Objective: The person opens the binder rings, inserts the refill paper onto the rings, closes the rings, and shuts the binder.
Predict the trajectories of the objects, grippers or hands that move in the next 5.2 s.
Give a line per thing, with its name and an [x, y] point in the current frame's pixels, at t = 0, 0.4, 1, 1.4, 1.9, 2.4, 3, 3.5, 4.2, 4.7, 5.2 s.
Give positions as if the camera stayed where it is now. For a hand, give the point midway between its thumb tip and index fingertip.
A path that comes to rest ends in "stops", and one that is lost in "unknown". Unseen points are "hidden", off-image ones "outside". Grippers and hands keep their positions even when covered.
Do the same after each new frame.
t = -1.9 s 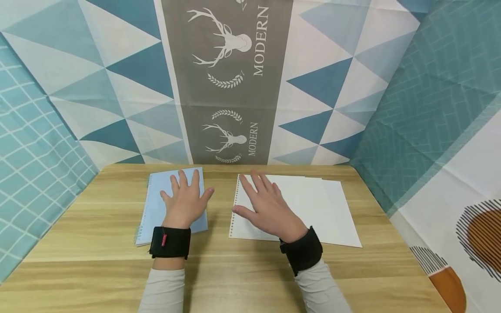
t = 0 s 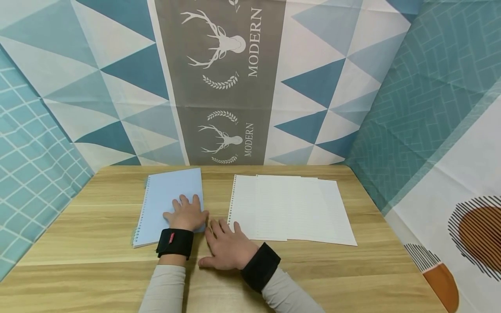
light blue ring binder notebook: [171, 205] [173, 205] [175, 204] [175, 205] [176, 205] [174, 202] [175, 201] [170, 203] [151, 203] stops
left hand: [195, 206] [196, 207] [197, 207] [198, 205] [203, 206] [197, 201] [185, 193] [150, 179] [69, 188] [85, 212] [116, 209]

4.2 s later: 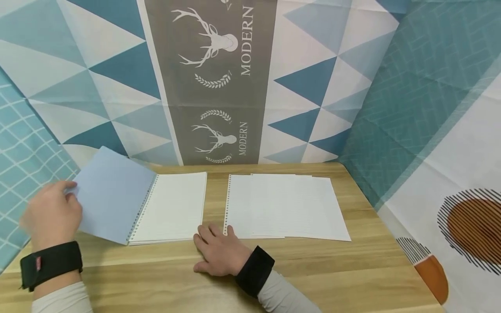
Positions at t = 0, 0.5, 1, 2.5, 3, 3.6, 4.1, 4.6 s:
light blue ring binder notebook: [144, 204] [144, 207] [145, 208] [177, 207] [185, 206] [199, 206] [207, 207] [210, 206]
white punched refill paper sheets: [284, 206] [284, 206] [284, 206] [294, 204] [298, 204] [314, 203] [321, 202] [321, 202]
left hand: [59, 191] [77, 214] [108, 211] [168, 211] [178, 212] [194, 212] [203, 212] [206, 212]
right hand: [188, 255] [188, 255] [188, 255] [216, 240] [251, 220] [269, 217] [279, 216] [280, 216]

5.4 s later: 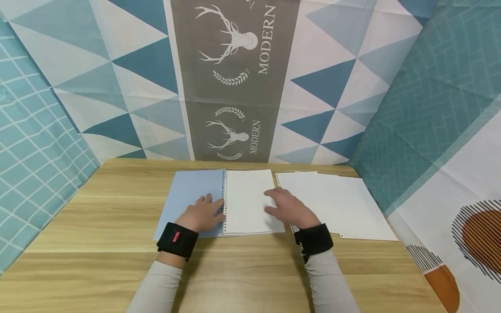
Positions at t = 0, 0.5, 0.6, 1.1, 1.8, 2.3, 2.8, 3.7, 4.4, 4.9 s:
right hand: [260, 203] [225, 228] [224, 231] [221, 237] [220, 241] stops

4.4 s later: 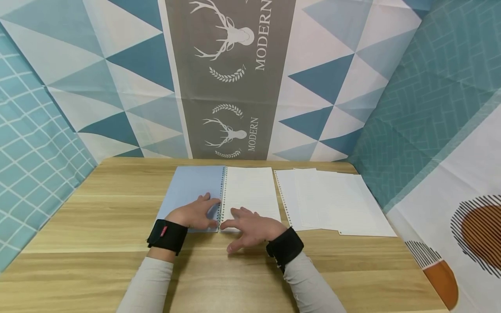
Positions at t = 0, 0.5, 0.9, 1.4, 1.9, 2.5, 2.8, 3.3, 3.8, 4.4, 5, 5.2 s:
right hand: [217, 243] [219, 241] [218, 243] [217, 243] [220, 234] [218, 230] [217, 230] [218, 232] [216, 232] [218, 232] [220, 225] [219, 223]

